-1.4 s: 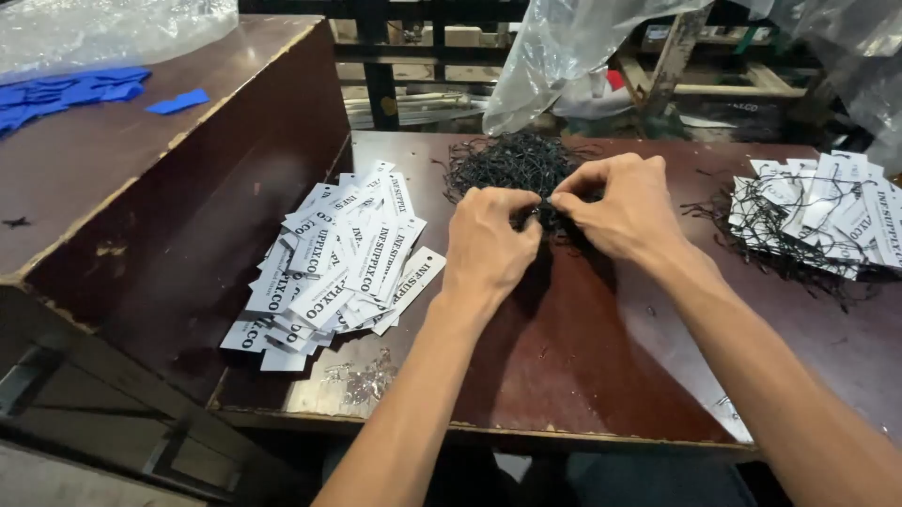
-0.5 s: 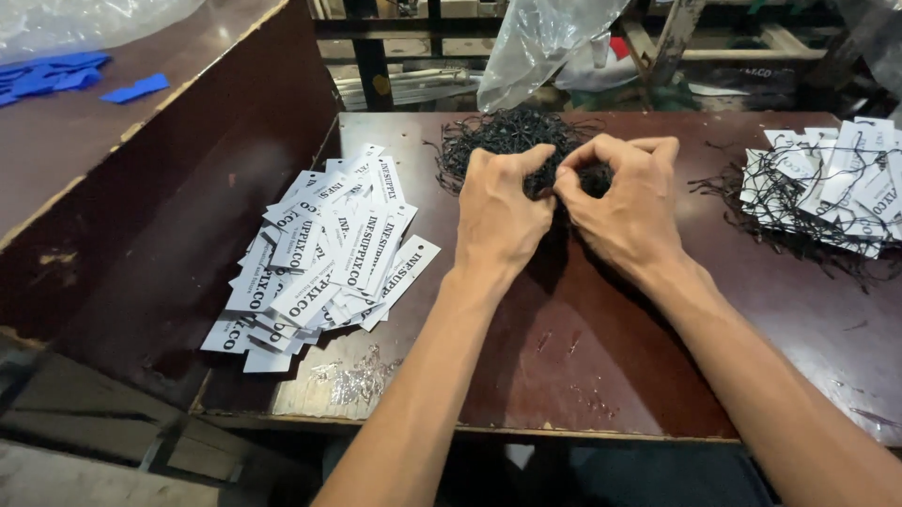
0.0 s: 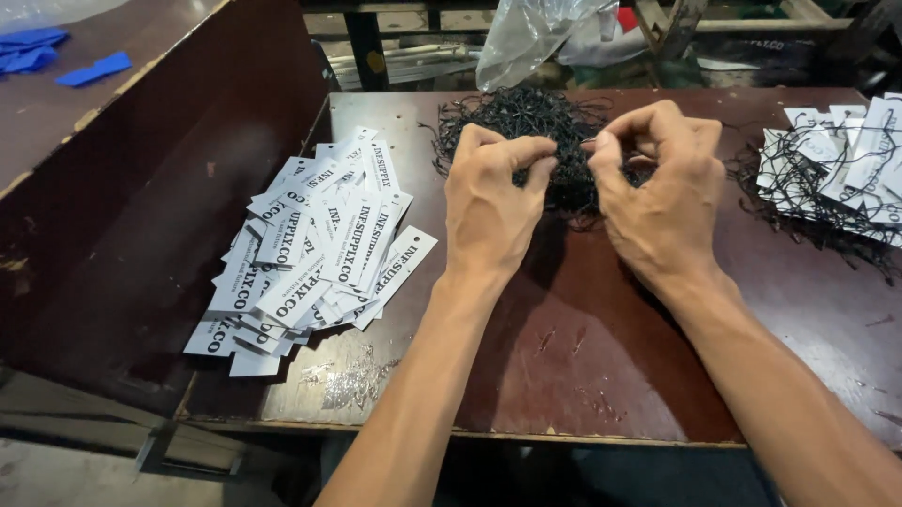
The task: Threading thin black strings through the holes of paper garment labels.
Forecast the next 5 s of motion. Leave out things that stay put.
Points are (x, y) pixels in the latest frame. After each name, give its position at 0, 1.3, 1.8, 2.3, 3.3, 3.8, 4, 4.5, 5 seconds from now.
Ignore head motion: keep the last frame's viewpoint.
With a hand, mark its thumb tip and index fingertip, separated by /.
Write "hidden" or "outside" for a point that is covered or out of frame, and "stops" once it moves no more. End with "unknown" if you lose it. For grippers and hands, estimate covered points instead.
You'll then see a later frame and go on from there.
white INF.SUPPLY.CO paper label: (354, 242) (354, 242) (354, 242) (354, 242) (354, 242) (354, 242) (369, 232) (413, 204) (465, 169)
thin black string: (569, 146) (497, 154) (530, 169) (518, 188) (501, 233) (512, 213) (506, 208) (516, 210) (515, 216)
left hand: (548, 164)/(548, 146) (482, 121)/(478, 113) (525, 148)/(532, 148) (500, 146)/(497, 138) (481, 182)/(427, 134) (513, 197)/(468, 146) (489, 182)/(479, 156) (350, 212)/(367, 181) (454, 149)/(464, 132)
right hand: (606, 140)/(612, 139) (595, 174)/(577, 171) (533, 184)/(526, 147) (527, 193)/(541, 168) (520, 199)/(526, 166) (521, 196)/(518, 187) (532, 198)/(517, 186) (531, 179)/(526, 173) (530, 181)/(547, 160)

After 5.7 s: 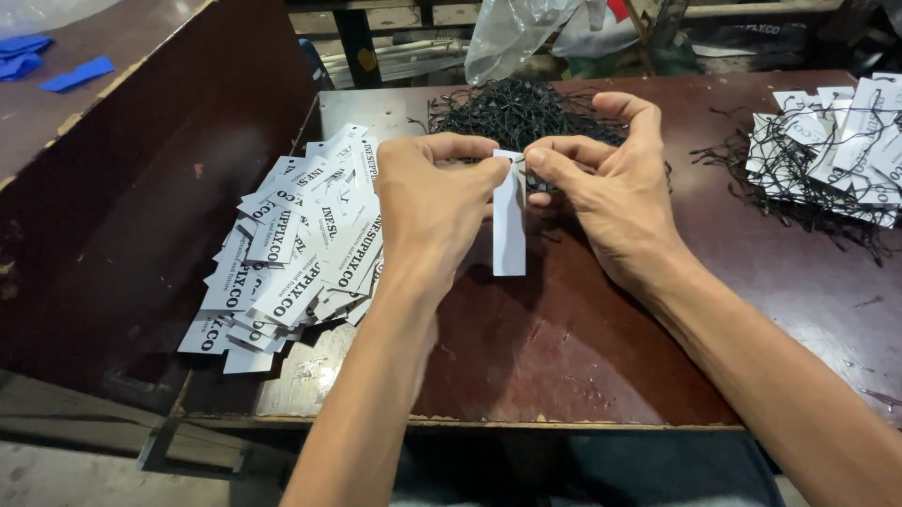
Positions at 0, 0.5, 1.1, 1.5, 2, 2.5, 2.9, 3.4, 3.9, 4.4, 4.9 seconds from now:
white INF.SUPPLY.CO paper label: (509, 214) (543, 212) (551, 198) (508, 181) (485, 171) (489, 161) (492, 167) (501, 151) (517, 126) (723, 48) outside
thin black string: (526, 163) (530, 164) (524, 155) (473, 137) (449, 127) (439, 124) (445, 125) (495, 159) (533, 178) (731, 74) hidden
left hand: (501, 160)/(504, 153) (528, 160)/(530, 154) (522, 145)/(525, 149) (468, 132)/(476, 129) (444, 128)/(451, 122) (408, 131)/(410, 122) (417, 110)/(398, 128) (487, 191)/(487, 187) (555, 225)/(547, 236) (553, 224)/(550, 201) (560, 226)/(560, 216)
right hand: (533, 150)/(591, 109) (530, 156)/(584, 112) (539, 144)/(538, 140) (512, 185)/(515, 174) (508, 199)/(508, 192) (513, 188)/(515, 181) (512, 188)/(516, 186) (517, 177)/(523, 172) (534, 156)/(539, 156) (727, 103)/(729, 92) (858, 259)/(887, 224)

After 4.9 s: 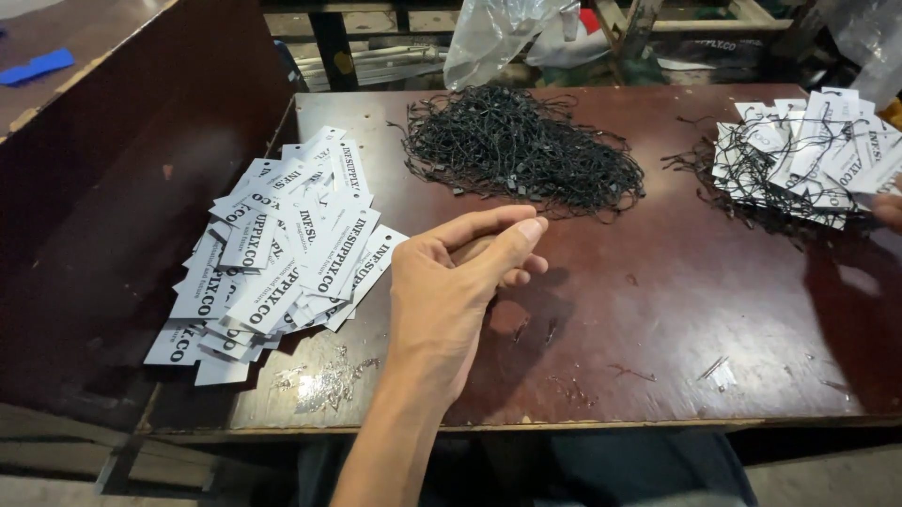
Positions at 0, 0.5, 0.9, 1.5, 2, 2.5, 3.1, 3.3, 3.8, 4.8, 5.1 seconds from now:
white INF.SUPPLY.CO paper label: (874, 158) (856, 146) hidden hidden hidden hidden hidden hidden hidden hidden hidden
thin black string: hidden hidden hidden hidden hidden hidden (528, 154) (515, 178) (484, 218) (386, 180) (351, 184)
pile of white labels with black strings: (796, 158) (787, 158) (773, 147) (776, 150) stops
left hand: (541, 227)/(540, 217) (535, 228)/(534, 218) (532, 230)/(535, 218) (515, 221)/(523, 208) (450, 207)/(470, 215) (449, 208)/(467, 225) (448, 209)/(467, 220) (447, 207)/(467, 221) (485, 232)/(482, 213) (351, 186)/(354, 181) (315, 180)/(317, 176)
right hand: (810, 259)/(834, 226) (829, 160)/(859, 164) (810, 150)/(842, 147) (852, 148)/(850, 157) (595, 164)/(596, 160) (529, 189)/(537, 167) (532, 152)/(533, 144) (523, 184)/(527, 171) (484, 236)/(485, 215) (556, 182)/(556, 162) (589, 166)/(564, 132)

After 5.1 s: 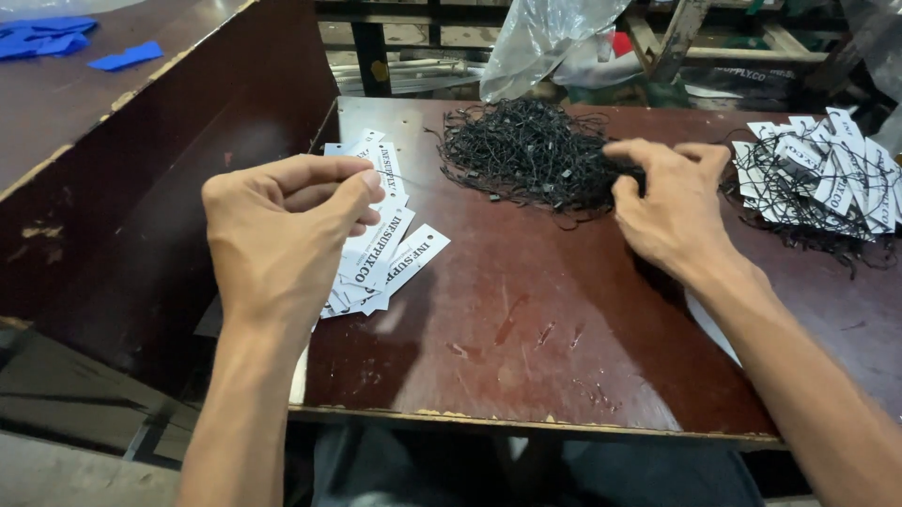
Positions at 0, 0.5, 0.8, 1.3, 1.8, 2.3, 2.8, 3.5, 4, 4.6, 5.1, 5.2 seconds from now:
white INF.SUPPLY.CO paper label: hidden hidden hidden hidden hidden hidden (373, 175) (476, 253) (511, 258) (522, 258) (535, 255) (534, 254)
thin black string: (409, 180) (372, 229) (425, 242) (501, 250) (482, 271) (482, 265) (479, 255) (523, 201) (546, 202) (530, 208) (540, 204) (542, 200)
left hand: (377, 174)/(378, 171) (362, 173)/(363, 170) (433, 204)/(434, 195) (506, 242)/(482, 211) (400, 199)/(392, 163) (381, 204)/(395, 153) (379, 186)/(386, 145) (503, 203)/(501, 177) (531, 209)/(524, 186) (526, 209)/(518, 190) (525, 208)/(529, 183) (530, 203)/(531, 187)
right hand: (626, 180)/(601, 147) (583, 185)/(570, 163) (532, 195)/(516, 183) (495, 232)/(472, 246) (495, 225)/(492, 226) (519, 222)/(510, 205) (506, 245)/(504, 215) (536, 196)/(545, 181) (543, 198)/(557, 171) (536, 209)/(554, 170) (542, 199)/(561, 165) (552, 202)/(561, 155)

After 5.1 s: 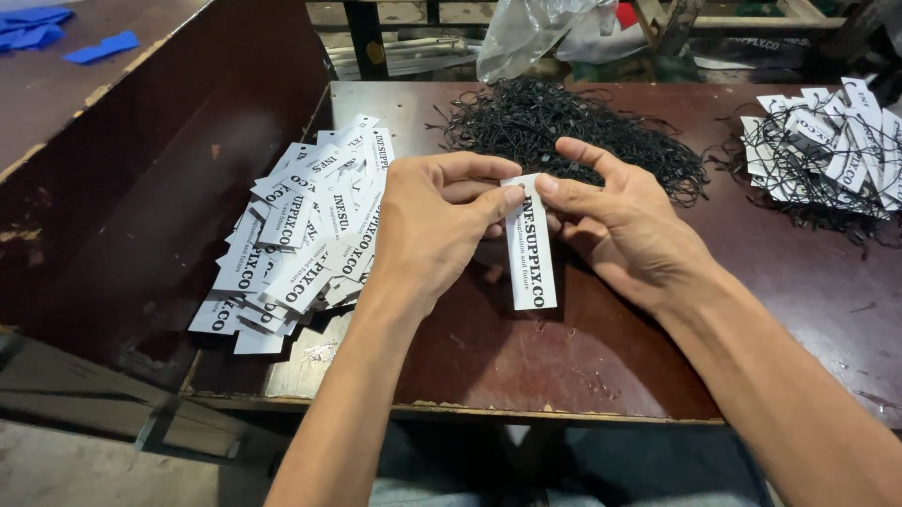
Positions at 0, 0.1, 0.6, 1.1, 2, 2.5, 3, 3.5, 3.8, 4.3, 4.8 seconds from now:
white INF.SUPPLY.CO paper label: (530, 242) (529, 241) (531, 240) (515, 238) (524, 241) (522, 240) (537, 236) (532, 221) (485, 182) (505, 184) (548, 169)
thin black string: (536, 189) (538, 185) (535, 185) (531, 187) (532, 189) (534, 184) (519, 186) (507, 173) (443, 146) (452, 152) (451, 143)
left hand: (518, 194)/(522, 168) (523, 190)/(525, 172) (525, 185)/(503, 183) (527, 186)/(526, 184) (551, 193)/(543, 183) (523, 186)/(529, 193) (527, 194)/(523, 193) (507, 176)/(516, 175) (444, 151)/(446, 142) (440, 157)/(437, 153) (402, 162)/(405, 158)
right hand: (537, 184)/(557, 148) (546, 187)/(558, 137) (545, 191)/(563, 138) (543, 191)/(560, 136) (553, 179)/(572, 146) (546, 180)/(554, 164) (539, 186)/(552, 159) (533, 185)/(542, 168) (523, 196)/(522, 200) (559, 221)/(550, 220) (604, 210)/(595, 203)

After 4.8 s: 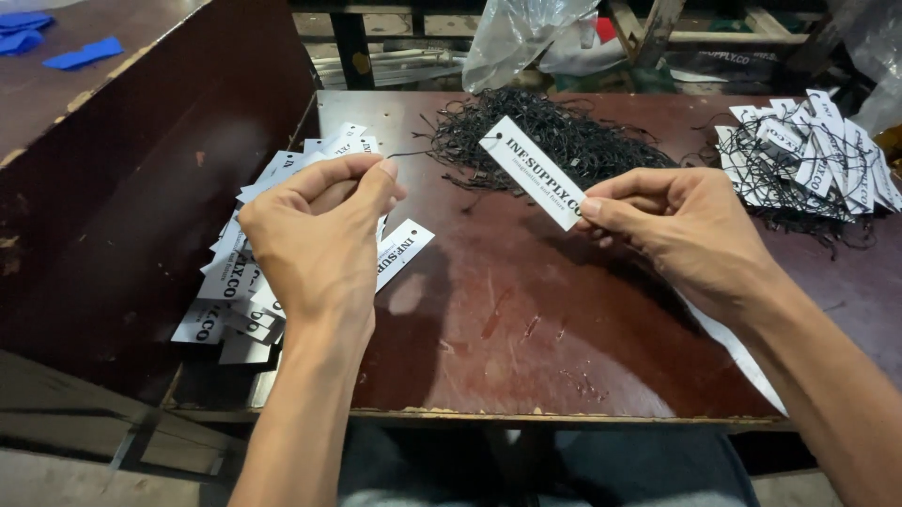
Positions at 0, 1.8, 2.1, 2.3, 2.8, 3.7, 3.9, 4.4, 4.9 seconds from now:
white INF.SUPPLY.CO paper label: (534, 173) (879, 129) (889, 165) (874, 167) (869, 177) (862, 179) stops
left hand: (391, 168)/(394, 164) (580, 255)/(578, 243) (531, 242)/(538, 250) (529, 244)/(535, 254) (527, 245)/(537, 259) (470, 229)/(484, 249) (466, 233)/(480, 250) (467, 233)/(482, 254) (475, 235)/(486, 240)
right hand: (589, 214)/(580, 207) (892, 178)/(877, 177) (834, 245)/(888, 204) (882, 193)/(882, 207) (880, 197)/(877, 206) (638, 168)/(643, 162) (580, 181)/(577, 174) (589, 207)/(585, 211) (580, 214)/(576, 219)

